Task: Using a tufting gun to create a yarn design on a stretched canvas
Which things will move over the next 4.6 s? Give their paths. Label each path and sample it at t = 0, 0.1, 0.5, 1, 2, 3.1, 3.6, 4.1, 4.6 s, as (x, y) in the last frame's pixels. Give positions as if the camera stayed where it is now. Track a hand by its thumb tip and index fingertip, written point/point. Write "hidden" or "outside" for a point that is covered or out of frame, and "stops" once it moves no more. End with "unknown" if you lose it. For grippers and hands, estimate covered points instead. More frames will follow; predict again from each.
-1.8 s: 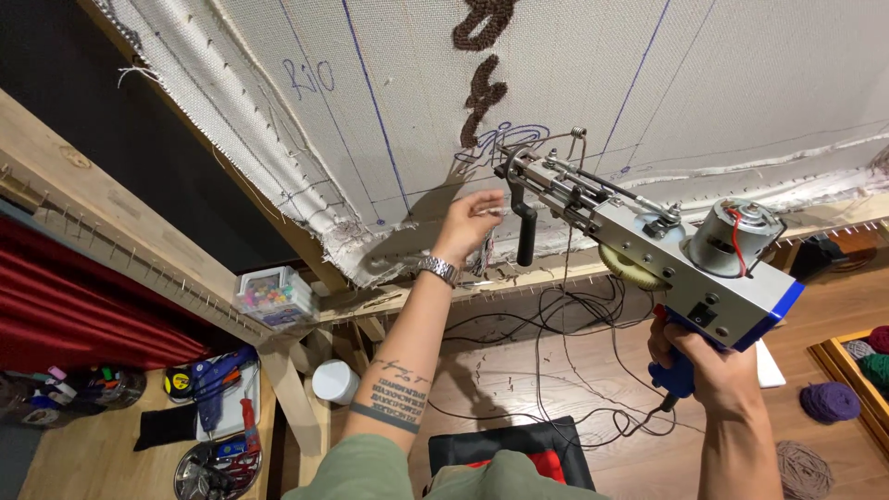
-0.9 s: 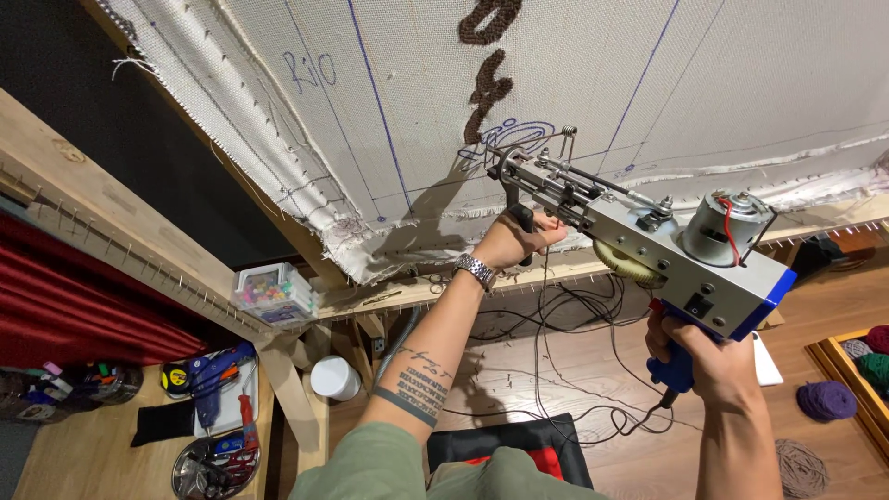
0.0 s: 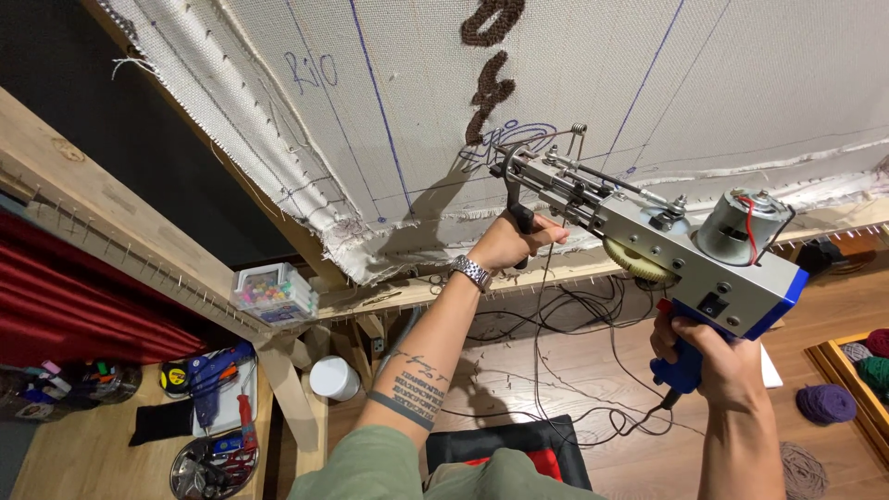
silver and blue tufting gun: (664, 250) (660, 246) (647, 240) (643, 236) (636, 232) (580, 216) (586, 207) (642, 238) (689, 241)
brown yarn strand: (547, 264) (557, 261) (559, 258) (556, 254) (552, 250) (532, 236) (550, 240) (571, 245) (581, 250)
left hand: (567, 230)/(566, 243) (568, 230)/(568, 228) (564, 230)/(562, 221) (566, 223)/(561, 220) (564, 220)/(540, 231) (518, 189)/(518, 189) (518, 184)/(513, 183) (561, 216)/(554, 223) (588, 219)/(591, 221)
right hand: (678, 323)/(670, 306) (672, 322)/(662, 311) (660, 313)/(655, 298) (652, 308)/(652, 298) (646, 306)/(644, 296) (577, 283)/(579, 312) (580, 277)/(573, 282) (654, 308)/(647, 299) (695, 324)/(683, 299)

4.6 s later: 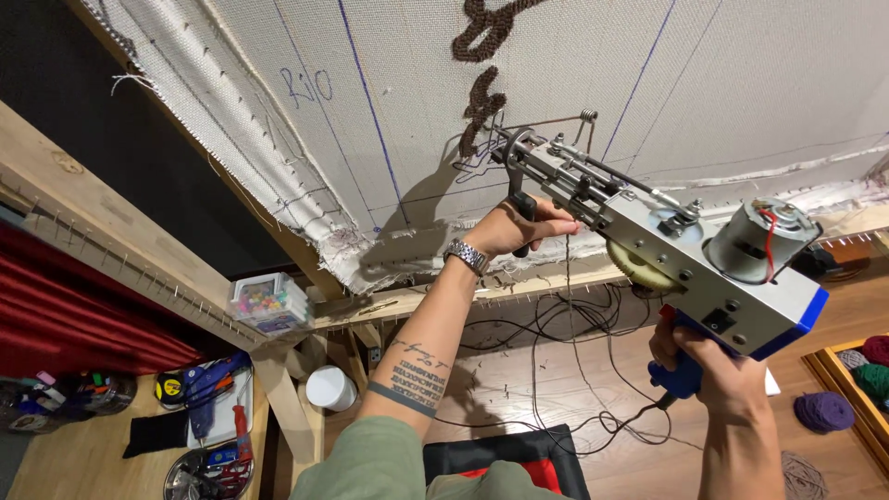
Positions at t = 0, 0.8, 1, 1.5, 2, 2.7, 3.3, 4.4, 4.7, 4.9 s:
silver and blue tufting gun: (674, 250) (632, 250) (629, 248) (596, 239) (576, 231) (578, 221) (594, 225) (680, 240) (635, 241) (618, 252)
brown yarn strand: (568, 260) (544, 270) (543, 269) (549, 262) (532, 262) hidden hidden (579, 263) (552, 274) (541, 281)
left hand: (576, 229)/(580, 230) (551, 245)/(550, 246) (551, 244)/(551, 245) (540, 228)/(537, 222) (515, 213)/(514, 205) (517, 206)/(511, 196) (531, 208)/(526, 199) (578, 229)/(565, 242) (542, 259)/(551, 253) (524, 250)/(510, 265)
right hand: (680, 332)/(669, 308) (641, 319)/(640, 311) (639, 318)/(637, 310) (598, 306)/(601, 333) (571, 300)/(571, 320) (572, 287)/(570, 303) (590, 297)/(589, 307) (707, 325)/(698, 310) (690, 329)/(661, 301) (699, 274)/(696, 280)

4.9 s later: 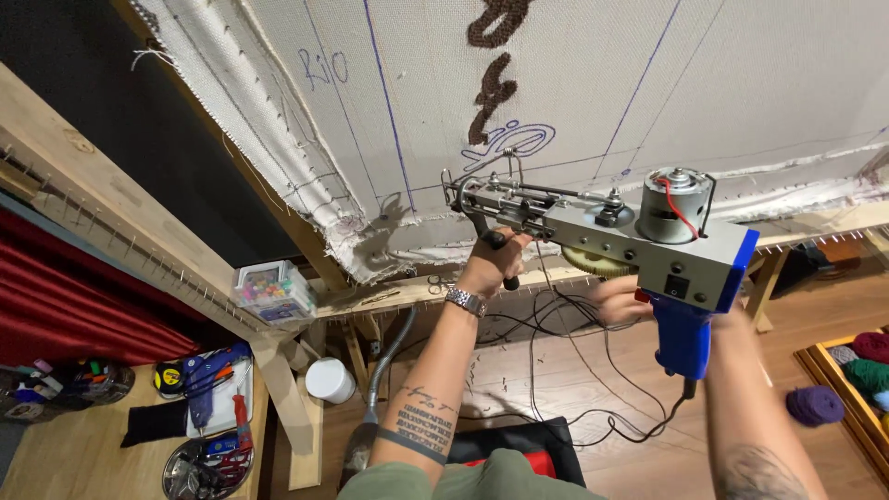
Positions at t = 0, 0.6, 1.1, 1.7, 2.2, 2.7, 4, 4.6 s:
silver and blue tufting gun: (622, 240) (565, 237) (575, 255) (581, 240) (612, 231) (646, 232) (649, 235) (625, 226)
brown yarn strand: (545, 269) (720, 337) (710, 167) (529, 312) (520, 277) (536, 281) (564, 256) (559, 252)
left hand: (529, 238)/(516, 253) (458, 238)/(454, 234) (468, 252)/(466, 248) (477, 241)/(479, 240) (502, 247)/(506, 237) (512, 264)/(536, 253) (558, 220)/(560, 219) (548, 206)/(549, 218)
right hand: (700, 262)/(697, 268) (718, 353)/(729, 359) (743, 91)/(722, 79) (694, 237)/(638, 247) (617, 274)/(627, 277) (651, 271)/(666, 270) (647, 296)/(642, 283) (622, 284)/(620, 280)

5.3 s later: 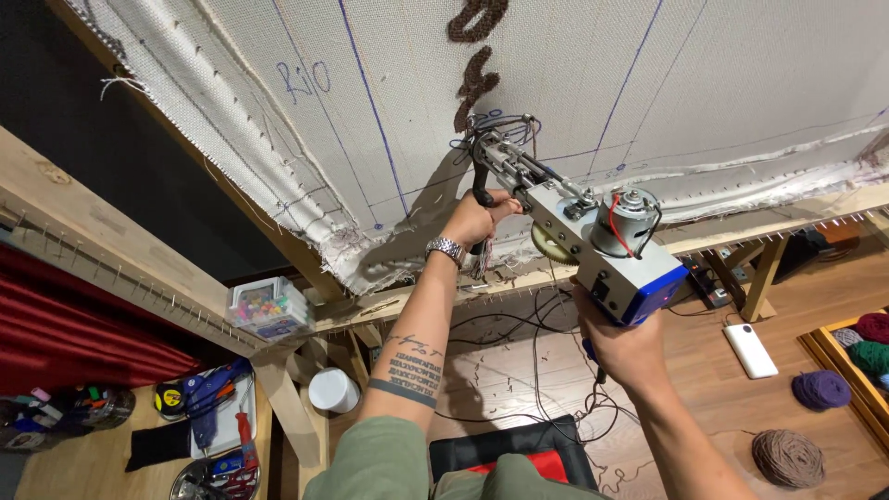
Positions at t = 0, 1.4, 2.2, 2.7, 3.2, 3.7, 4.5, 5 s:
silver and blue tufting gun: (581, 233) (591, 225) (682, 250) (642, 257) (636, 249) (604, 236) (588, 215) (602, 220)
brown yarn strand: (551, 275) (544, 265) (573, 265) (552, 281) (552, 278) (566, 269) hidden hidden
left hand: (514, 204)/(516, 202) (519, 192)/(519, 185) (578, 224)/(580, 231) (560, 248)/(555, 255) (560, 243)/(553, 252) (540, 218)/(538, 217) (525, 193)/(524, 191) (533, 197)/(531, 190)
right hand: (574, 284)/(574, 288) (581, 277)/(577, 295) (677, 324)/(692, 327) (651, 320)/(655, 319) (644, 315)/(648, 314) (610, 303)/(610, 324) (584, 276)/(579, 287) (595, 279)/(593, 297)

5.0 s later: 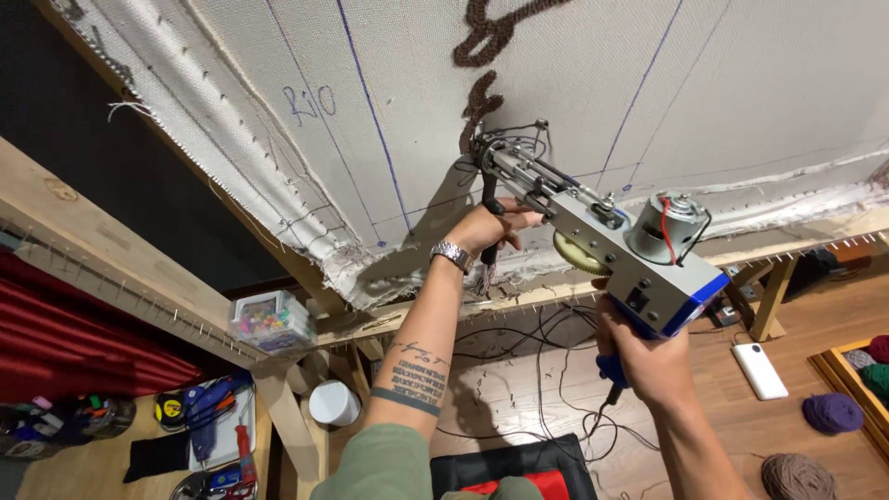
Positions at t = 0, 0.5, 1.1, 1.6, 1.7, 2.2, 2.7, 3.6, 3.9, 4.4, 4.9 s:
silver and blue tufting gun: (607, 246) (670, 278) (704, 282) (702, 286) (699, 286) (662, 280) (658, 280) (672, 283) (672, 280) (666, 272) (641, 259)
brown yarn strand: hidden (565, 291) (603, 294) (603, 294) (603, 294) (571, 294) (573, 295) (579, 298) (573, 299) (572, 296) (565, 280)
left hand: (537, 219)/(535, 210) (565, 246)/(581, 247) (515, 207)/(532, 200) (490, 186)/(499, 189) (503, 211)/(508, 221) (571, 265)/(566, 246) (573, 261)/(573, 255) (576, 262)/(583, 266) (578, 265)/(584, 265) (576, 266)/(581, 257) (565, 242)/(568, 242)
right hand: (600, 309)/(597, 327) (669, 352)/(671, 338) (699, 362)/(707, 362) (705, 370)/(706, 354) (702, 368)/(704, 358) (669, 352)/(674, 343) (663, 350)/(667, 342) (683, 355)/(680, 347) (679, 353)/(680, 342) (672, 343)/(673, 335) (645, 333)/(650, 323)

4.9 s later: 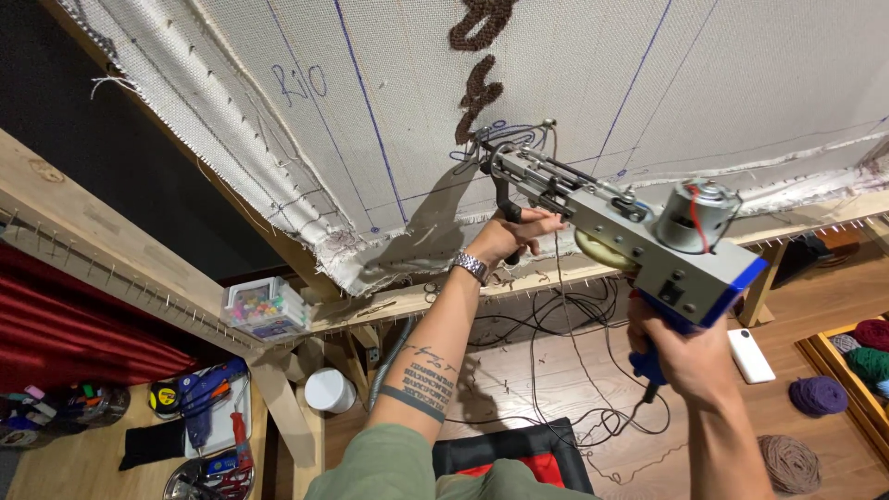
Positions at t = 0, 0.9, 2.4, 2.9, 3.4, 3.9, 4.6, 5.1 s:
silver and blue tufting gun: (633, 237) (578, 245) (644, 248) (701, 258) (652, 259) (639, 249) (581, 236) (588, 223)
brown yarn strand: (558, 258) hidden (574, 258) (592, 276) (564, 286) (558, 276) (549, 270) hidden
left hand: (558, 222)/(562, 223) (517, 209)/(513, 205) (548, 230)/(566, 231) (588, 234)/(592, 238) (562, 250)/(570, 244) (555, 241)/(561, 236) (521, 206)/(514, 210) (522, 194)/(521, 194)
right hand: (636, 309)/(641, 299) (568, 307)/(573, 328) (648, 320)/(651, 312) (693, 340)/(695, 337) (656, 332)/(658, 328) (643, 323)/(646, 320) (576, 307)/(576, 322) (580, 290)/(572, 285)

